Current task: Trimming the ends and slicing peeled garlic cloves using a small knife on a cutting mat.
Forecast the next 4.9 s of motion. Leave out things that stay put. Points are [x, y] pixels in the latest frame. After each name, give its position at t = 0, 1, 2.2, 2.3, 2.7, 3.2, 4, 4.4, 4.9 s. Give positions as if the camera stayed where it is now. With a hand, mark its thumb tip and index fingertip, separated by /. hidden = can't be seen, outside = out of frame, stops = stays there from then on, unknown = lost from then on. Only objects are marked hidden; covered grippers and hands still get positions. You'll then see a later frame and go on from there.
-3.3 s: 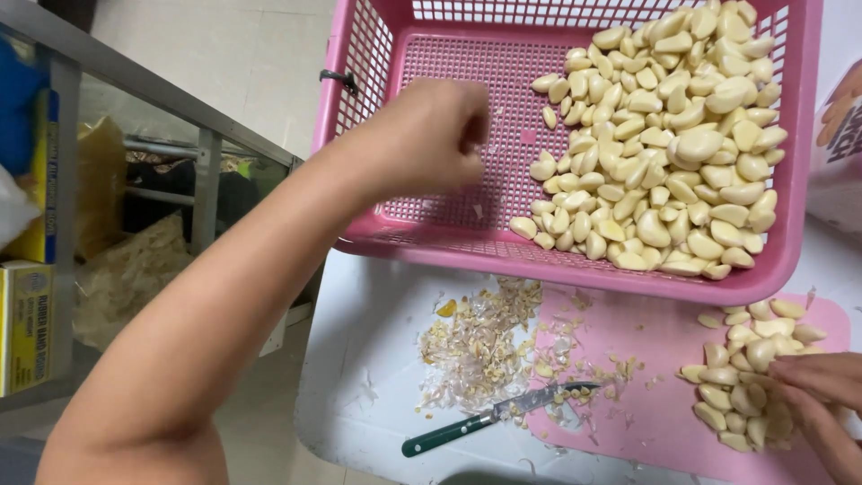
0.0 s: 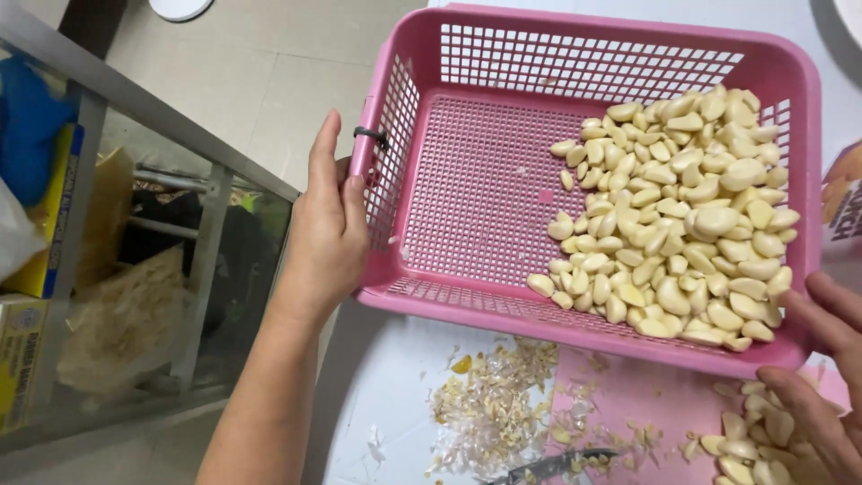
left hand: [355, 177]/[333, 116] [423, 175]/[446, 163] [439, 206]/[452, 208] [436, 210]/[480, 233] [483, 144]/[482, 147] [420, 145]/[438, 149] [477, 155]/[472, 162] [442, 242]/[449, 272] [457, 243]/[474, 249]
right hand: [775, 380]/[795, 293] [774, 376]/[780, 307] [767, 382]/[767, 313] [764, 380]/[762, 312] [769, 382]/[765, 314] [768, 383]/[761, 316] [769, 387]/[763, 317] [766, 378]/[756, 310] [770, 386]/[758, 320]

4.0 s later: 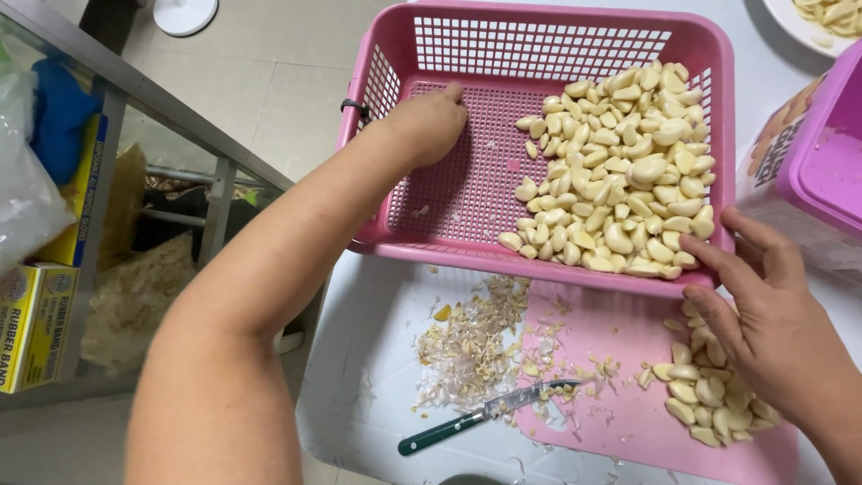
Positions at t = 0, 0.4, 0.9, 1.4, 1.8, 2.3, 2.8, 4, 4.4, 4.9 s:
left hand: [451, 125]/[449, 134] [420, 198]/[428, 226] [434, 200]/[451, 207] [456, 231]/[455, 246] [412, 184]/[416, 186] [403, 207]/[414, 217] [424, 266]/[419, 279] [351, 301]/[352, 291] [336, 299]/[333, 288] [342, 296]/[344, 287]
right hand: [694, 298]/[691, 242] [692, 290]/[687, 238] [696, 298]/[688, 246] [698, 292]/[695, 242] [698, 289]/[690, 241] [700, 289]/[690, 241] [712, 292]/[709, 238] [452, 154]/[468, 151] [409, 194]/[409, 189] [409, 176]/[407, 176]

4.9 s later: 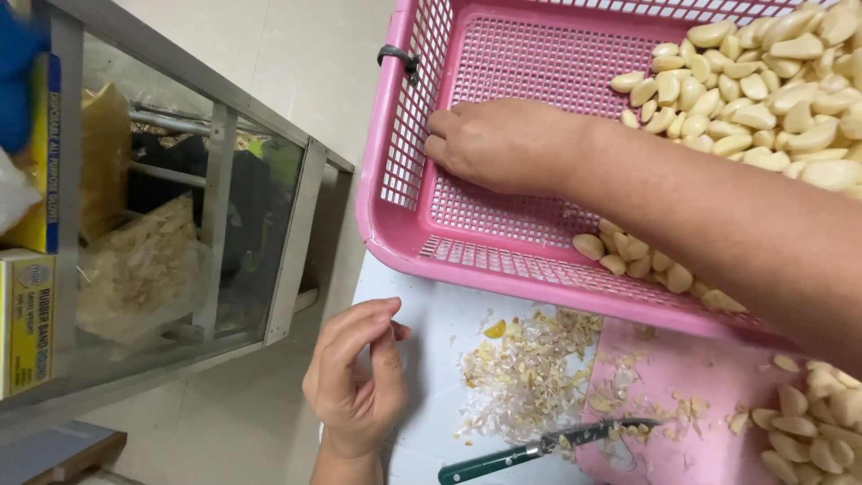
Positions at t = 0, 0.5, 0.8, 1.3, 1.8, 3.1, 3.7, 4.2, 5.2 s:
large heap of peeled garlic cloves: [754, 148] [754, 148] [754, 148] [754, 148] [753, 161] [696, 147] [687, 153] stops
left hand: [381, 331]/[384, 323] [425, 352]/[420, 352] [531, 417]/[523, 422] [748, 281]/[793, 272] outside [799, 302]/[796, 314] [759, 264]/[773, 254] [737, 267]/[712, 285] outside
right hand: [459, 154]/[455, 154] [702, 248]/[718, 249] outside/[703, 471] outside outside outside outside [827, 294]/[801, 259] outside/[852, 324]

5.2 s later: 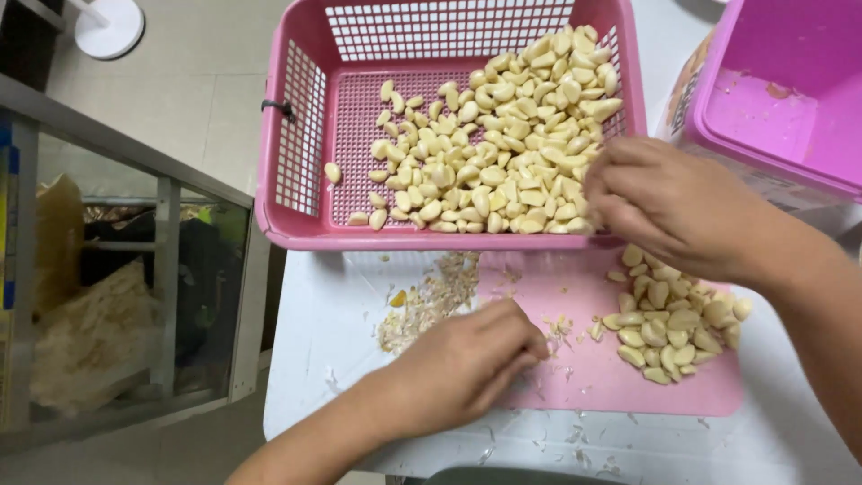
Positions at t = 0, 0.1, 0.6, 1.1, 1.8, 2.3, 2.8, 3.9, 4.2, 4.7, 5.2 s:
large heap of peeled garlic cloves: [505, 141] [505, 141] [505, 141] [505, 141] [503, 142] [497, 139] [486, 144] [486, 147] [480, 151] [478, 143] [478, 143]
single peeled garlic clove: hidden hidden hidden hidden hidden hidden [329, 133] [370, 169] [371, 177] [395, 183] [471, 265]
left hand: [532, 354]/[533, 354] [538, 372]/[554, 368] [547, 383]/[565, 371] [528, 369]/[555, 354] [407, 144]/[432, 129] [418, 112]/[422, 122] [330, 138]/[328, 138] [378, 182]/[339, 119] [384, 186]/[313, 114] [395, 193]/[316, 108] [447, 276]/[363, 179]
right hand: [595, 206]/[595, 216] [609, 255]/[609, 263] [617, 346]/[615, 343] [609, 323]/[589, 313] [598, 204]/[579, 183] [509, 225]/[491, 159] [582, 87]/[586, 57] [502, 98]/[532, 46] [434, 123]/[445, 88] [405, 199]/[393, 175] [483, 272]/[472, 242]

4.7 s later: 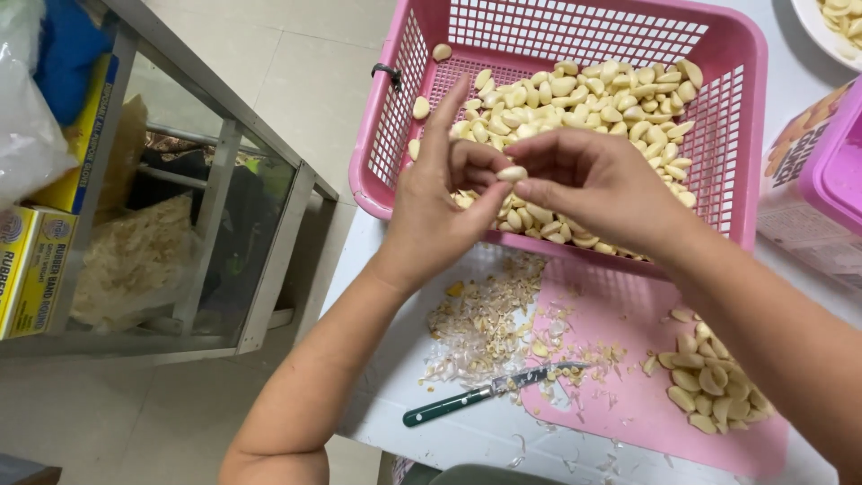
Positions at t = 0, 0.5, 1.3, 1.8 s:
single peeled garlic clove: [512, 174] [591, 272] [643, 444] [630, 482]
left hand: [509, 184]/[463, 80] [569, 278]/[521, 161] [615, 442]/[657, 472] [610, 479]/[659, 482]
right hand: [515, 191]/[504, 165] [592, 282]/[580, 250] [636, 430]/[628, 404] [621, 463]/[609, 430]

